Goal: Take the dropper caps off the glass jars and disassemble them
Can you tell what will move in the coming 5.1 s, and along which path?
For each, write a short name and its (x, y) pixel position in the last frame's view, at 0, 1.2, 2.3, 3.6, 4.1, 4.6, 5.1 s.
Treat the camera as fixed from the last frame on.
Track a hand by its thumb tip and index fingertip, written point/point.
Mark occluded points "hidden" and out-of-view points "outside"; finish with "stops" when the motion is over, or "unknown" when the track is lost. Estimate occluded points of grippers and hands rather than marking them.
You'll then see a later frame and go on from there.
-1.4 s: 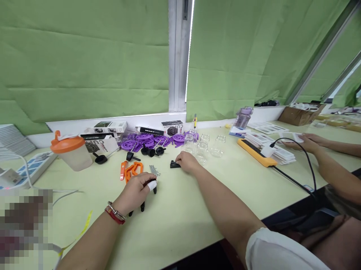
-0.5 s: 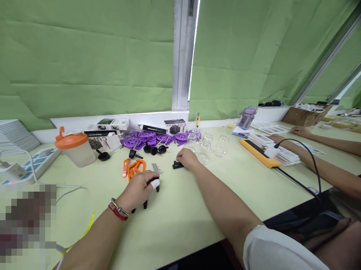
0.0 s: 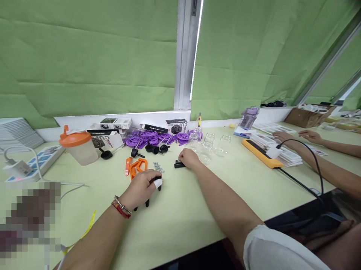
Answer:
right hand: (181, 160)/(179, 161) (161, 175)/(160, 176) (170, 163)/(167, 164) (183, 155)/(181, 151) (161, 174)/(155, 166) (162, 177)/(159, 174) (162, 177)/(157, 178)

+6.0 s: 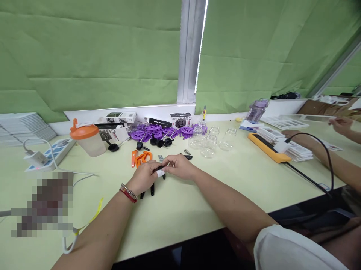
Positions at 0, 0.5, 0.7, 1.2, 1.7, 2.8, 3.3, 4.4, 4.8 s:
black plastic lever piece: (163, 173) (162, 183) (161, 181) (162, 184) stops
black plastic lever piece: (184, 156) (184, 156) (184, 156) (181, 156) (181, 155) (167, 175) stops
left hand: (163, 171)/(166, 171) (158, 176)/(162, 176) (162, 187)/(163, 176) (162, 191)/(163, 172) (164, 186)/(164, 171) (167, 171)/(166, 174) stops
right hand: (163, 170)/(162, 168) (160, 174)/(161, 171) (159, 177)/(161, 173) (184, 160)/(181, 160) (185, 164)/(183, 160) (188, 156)/(186, 158) (188, 153)/(185, 153) (185, 154)/(183, 156) (173, 156)/(172, 158)

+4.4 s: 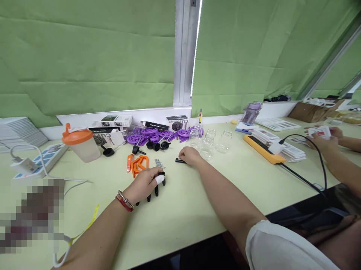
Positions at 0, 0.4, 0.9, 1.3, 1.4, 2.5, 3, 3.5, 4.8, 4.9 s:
right hand: (182, 158)/(180, 160) (170, 160)/(169, 162) (165, 172)/(162, 174) (165, 173)/(162, 174) (165, 173)/(162, 174) (186, 158)/(184, 158) (190, 159)/(186, 158) (186, 156)/(182, 151) (164, 171)/(162, 167) (164, 171)/(162, 167)

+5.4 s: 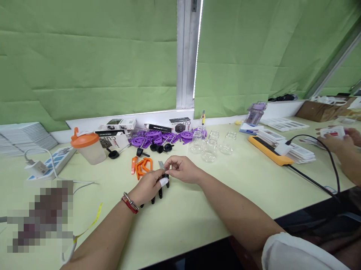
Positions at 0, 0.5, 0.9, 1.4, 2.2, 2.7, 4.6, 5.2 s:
black plastic lever piece: (168, 181) (167, 180) (167, 181) (168, 182) (169, 186) (166, 190) hidden hidden
black plastic lever piece: (186, 163) (186, 163) (186, 163) (186, 163) (186, 163) (186, 163) hidden (169, 183)
left hand: (167, 178)/(164, 182) (167, 178)/(164, 182) (167, 178)/(165, 181) (167, 178)/(165, 183) (162, 178)/(165, 182) (161, 184)/(163, 183) unknown
right hand: (168, 173)/(166, 169) (168, 173)/(167, 169) (169, 173)/(166, 171) (169, 175)/(166, 176) (166, 179)/(167, 178) (162, 182)/(164, 181) (179, 162)/(177, 163) (180, 166)/(178, 165)

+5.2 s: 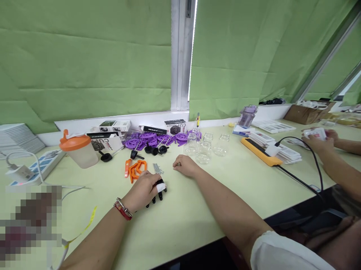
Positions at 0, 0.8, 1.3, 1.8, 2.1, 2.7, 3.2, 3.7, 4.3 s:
right hand: (174, 169)/(173, 168) (175, 168)/(174, 169) (172, 170)/(171, 169) (175, 169)/(172, 169) (177, 170)/(174, 168) (176, 169)/(175, 170) (165, 181)/(164, 179) (165, 182)/(164, 179) (178, 159)/(176, 159)

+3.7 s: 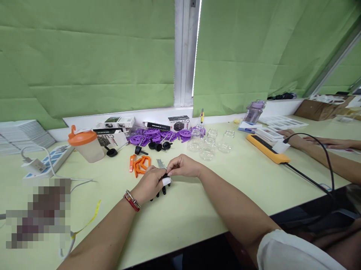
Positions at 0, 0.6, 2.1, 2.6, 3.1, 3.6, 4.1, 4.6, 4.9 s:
small metal spring: hidden (180, 161) (168, 172) hidden hidden hidden hidden hidden hidden
left hand: (168, 178)/(164, 183) (170, 179)/(167, 184) (169, 179)/(166, 183) (168, 178)/(166, 184) (168, 178)/(163, 182) (147, 201)/(146, 183) (145, 185)/(146, 179) (154, 221)/(158, 190) (160, 220)/(162, 188)
right hand: (168, 176)/(167, 174) (181, 155)/(180, 155) (168, 176)/(165, 171) (170, 179)/(169, 176) (167, 177)/(167, 174) (168, 177)/(168, 175) (165, 171)/(167, 173) (159, 217)/(154, 187) (160, 218)/(157, 186)

